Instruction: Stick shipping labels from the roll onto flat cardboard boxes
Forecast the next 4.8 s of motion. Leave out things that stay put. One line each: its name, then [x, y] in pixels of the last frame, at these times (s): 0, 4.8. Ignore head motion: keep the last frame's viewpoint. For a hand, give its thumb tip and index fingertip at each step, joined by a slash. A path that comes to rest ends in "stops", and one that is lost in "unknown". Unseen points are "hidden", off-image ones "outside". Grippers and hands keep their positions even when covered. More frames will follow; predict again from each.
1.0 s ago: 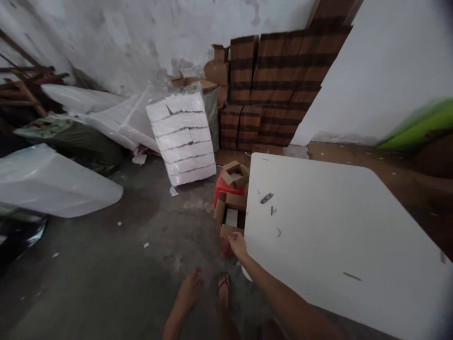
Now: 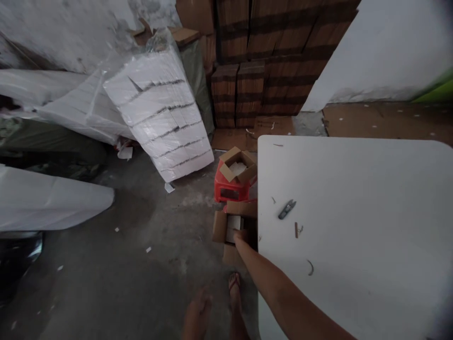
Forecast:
right hand: [232, 224]/[234, 226] [234, 163]/[224, 181]

